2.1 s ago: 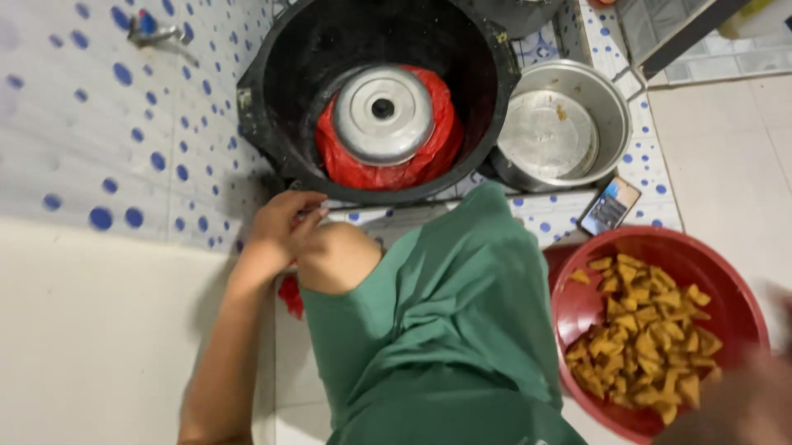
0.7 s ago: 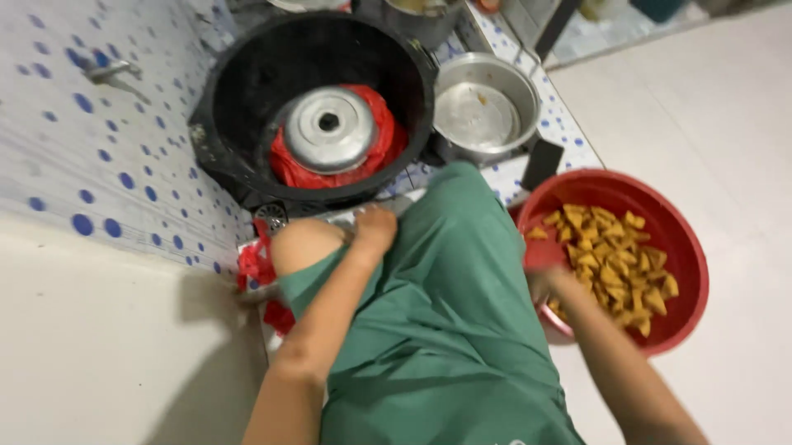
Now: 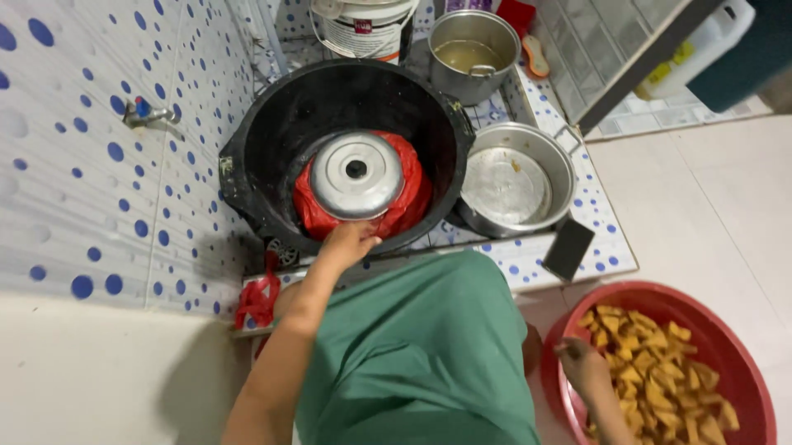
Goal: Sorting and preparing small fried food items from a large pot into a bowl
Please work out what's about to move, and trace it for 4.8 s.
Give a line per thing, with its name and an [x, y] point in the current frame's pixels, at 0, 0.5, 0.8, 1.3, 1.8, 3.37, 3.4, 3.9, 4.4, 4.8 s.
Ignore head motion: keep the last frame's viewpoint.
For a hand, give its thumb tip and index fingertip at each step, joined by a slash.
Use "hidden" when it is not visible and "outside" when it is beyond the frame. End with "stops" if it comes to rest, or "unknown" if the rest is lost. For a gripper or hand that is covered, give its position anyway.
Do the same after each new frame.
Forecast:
aluminium pot lid with black knob: [356, 174] [356, 174] [356, 174] [356, 174] [347, 168] [326, 154] [326, 154] [304, 115] [297, 130] [299, 134]
red basin of fried tofu: [660, 377] [651, 363] [653, 362] [626, 304] stops
left hand: [381, 247]/[374, 238] [391, 254]/[370, 250] [383, 247]/[369, 252] [366, 178]/[350, 173] [336, 149]/[330, 151] [302, 102]/[294, 89] [319, 120]/[307, 101] [303, 127]/[294, 111] [326, 137]/[314, 139] [323, 180]/[311, 160]
right hand: [553, 351]/[561, 342] [560, 343]/[573, 335] [549, 338]/[577, 322] [467, 300]/[482, 268] [459, 280]/[470, 257] [451, 272]/[461, 247] [451, 272]/[461, 248] [451, 273]/[462, 250] [451, 274]/[462, 252] [446, 234]/[455, 203]

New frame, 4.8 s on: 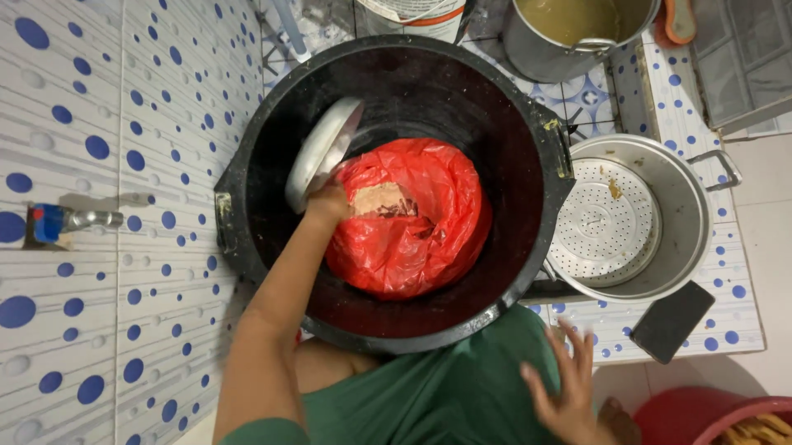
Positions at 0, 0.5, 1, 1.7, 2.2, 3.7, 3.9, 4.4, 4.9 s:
red plastic bag of paste: [407, 219] [405, 213] [411, 217] [413, 223] [415, 226] [408, 228] [406, 221] [418, 220] [426, 220]
left hand: [353, 205]/[337, 176] [379, 247]/[378, 218] [335, 276]/[329, 273] [405, 300]/[399, 306] [358, 237]/[356, 230] [343, 226]/[345, 226] [337, 224]/[337, 225] [351, 230]/[319, 204] [357, 229]/[327, 203]
right hand: [522, 362]/[542, 325] [450, 206]/[450, 201] [482, 185]/[479, 179] [450, 277]/[446, 268] [449, 262]/[451, 266] [481, 176]/[483, 164] [478, 167]/[482, 157] [412, 265]/[418, 258] [407, 256]/[416, 258]

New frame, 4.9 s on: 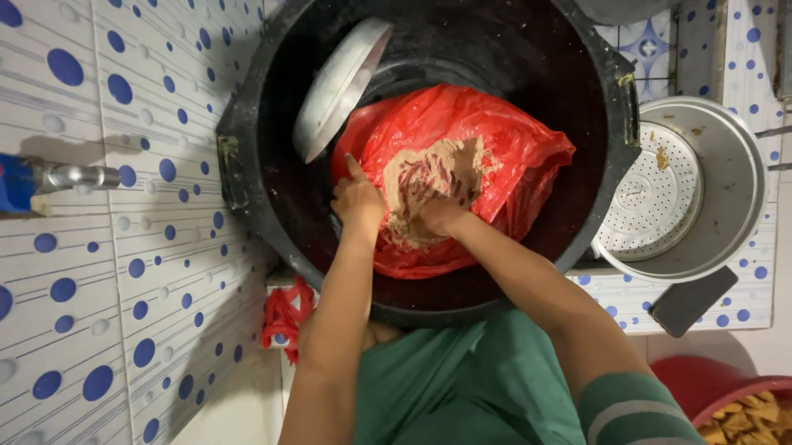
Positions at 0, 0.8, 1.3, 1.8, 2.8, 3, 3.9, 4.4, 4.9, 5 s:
left hand: [377, 189]/[345, 156] [371, 175]/[356, 149] [342, 142]/[342, 142] [439, 209]/[439, 201] [441, 255]/[440, 251] [451, 223]/[451, 220] [463, 290]/[474, 293] [476, 306]/[475, 295] [444, 270]/[442, 258] [435, 237]/[445, 225]
right hand: [424, 218]/[431, 219] [505, 170]/[495, 151] [533, 111]/[529, 115] [475, 187]/[480, 183] [506, 233]/[495, 230] [513, 216]/[498, 211] [543, 214]/[535, 215] [548, 222]/[536, 219] [557, 225]/[549, 225] [556, 223]/[548, 224]

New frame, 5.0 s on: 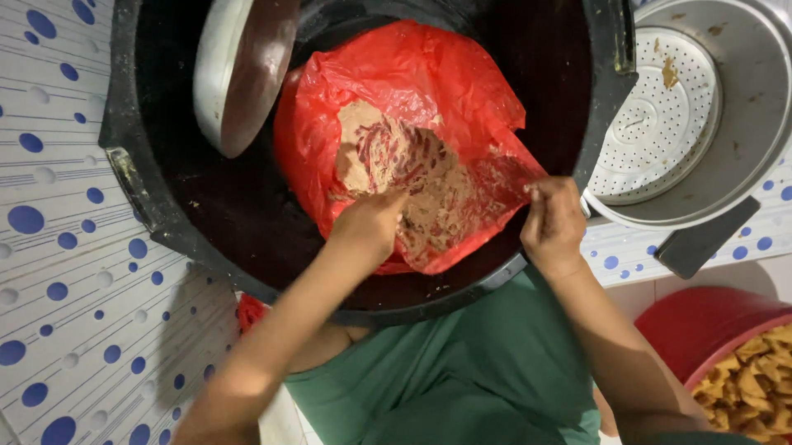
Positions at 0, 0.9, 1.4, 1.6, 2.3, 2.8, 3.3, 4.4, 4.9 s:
red plastic bag of paste: [406, 147] [401, 144] [394, 146] [394, 139] [380, 141] [391, 156] [368, 146] [403, 186] [401, 167]
red basin of fried tofu: [746, 381] [746, 381] [746, 381] [746, 381] [746, 381] [746, 381] [746, 381] [746, 381] outside
gold metal spoon: hidden hidden hidden hidden hidden hidden outside [624, 391] [586, 383]
left hand: [399, 221]/[411, 204] [377, 187]/[370, 185] [355, 273]/[355, 262] [335, 271]/[343, 251] [264, 191]/[246, 143] [300, 240]/[277, 186] [318, 224]/[313, 214] [422, 255]/[415, 236] [426, 241]/[398, 235]
right hand: [538, 189]/[529, 190] [496, 193]/[504, 186] [438, 129]/[411, 63] [440, 48]/[445, 35] [483, 52]/outside [571, 342]/[540, 308] [690, 391]/[751, 386] [614, 385]/[615, 380] [587, 388]/[592, 378]

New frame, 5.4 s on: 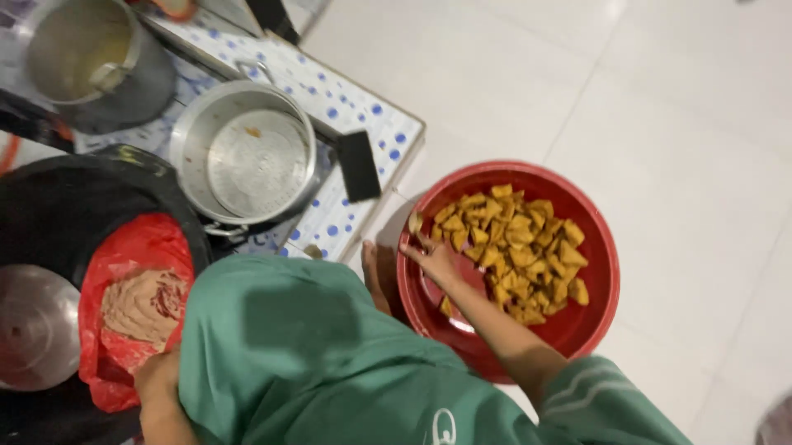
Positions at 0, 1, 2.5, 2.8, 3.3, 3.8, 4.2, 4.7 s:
red plastic bag of paste: [136, 310] [136, 311] [151, 298] stops
gold metal spoon: [418, 231] [474, 187] [80, 346] [63, 363] [86, 386] [69, 412] [47, 396] [50, 337]
fried tofu piece: hidden hidden [134, 369] [134, 375] [130, 384] [145, 404] [110, 388] [77, 366]
left hand: [181, 333]/[176, 361] [189, 350]/[187, 346] [153, 373]/[115, 366] [154, 378]/[123, 370] [128, 400]/[94, 391] [137, 407]/[132, 403] [99, 394]/[99, 392] [77, 373]/[77, 372]
right hand: [402, 248]/[407, 241] [467, 202]/[470, 202] [148, 371]/[144, 346] [134, 383]/[133, 365] [156, 377]/[153, 376] [145, 398]/[139, 395] [119, 374]/[126, 363] [109, 318]/[102, 310]

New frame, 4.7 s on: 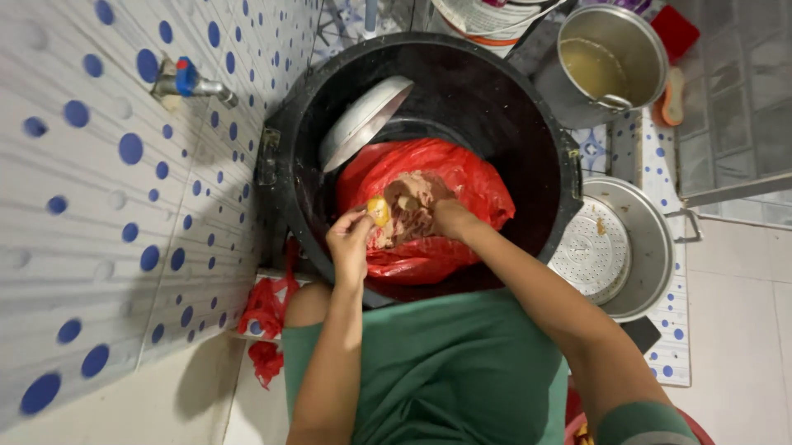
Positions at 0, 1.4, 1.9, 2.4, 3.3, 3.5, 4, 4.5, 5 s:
gold metal spoon: [423, 198] [432, 205] [462, 249] [482, 273] [538, 303] [515, 321] [539, 334] [534, 333] [517, 347]
fried tofu piece: [377, 211] [376, 220] [440, 250] [465, 281] [450, 268] [461, 280] [458, 300] [457, 300] [485, 327]
left hand: [374, 217]/[369, 212] [374, 223]/[368, 222] [432, 245]/[425, 247] [454, 281]/[448, 280] [442, 276]/[433, 272] [455, 291]/[443, 284] [450, 302]/[442, 299] [449, 302]/[443, 301] [467, 325]/[464, 323]
right hand: [440, 225]/[428, 203] [443, 218]/[434, 213] [485, 278]/[475, 257] [521, 309]/[505, 284] [558, 338]/[547, 321] [543, 350]/[531, 337] [571, 368]/[543, 354] [566, 369]/[542, 355] [554, 381]/[536, 365]

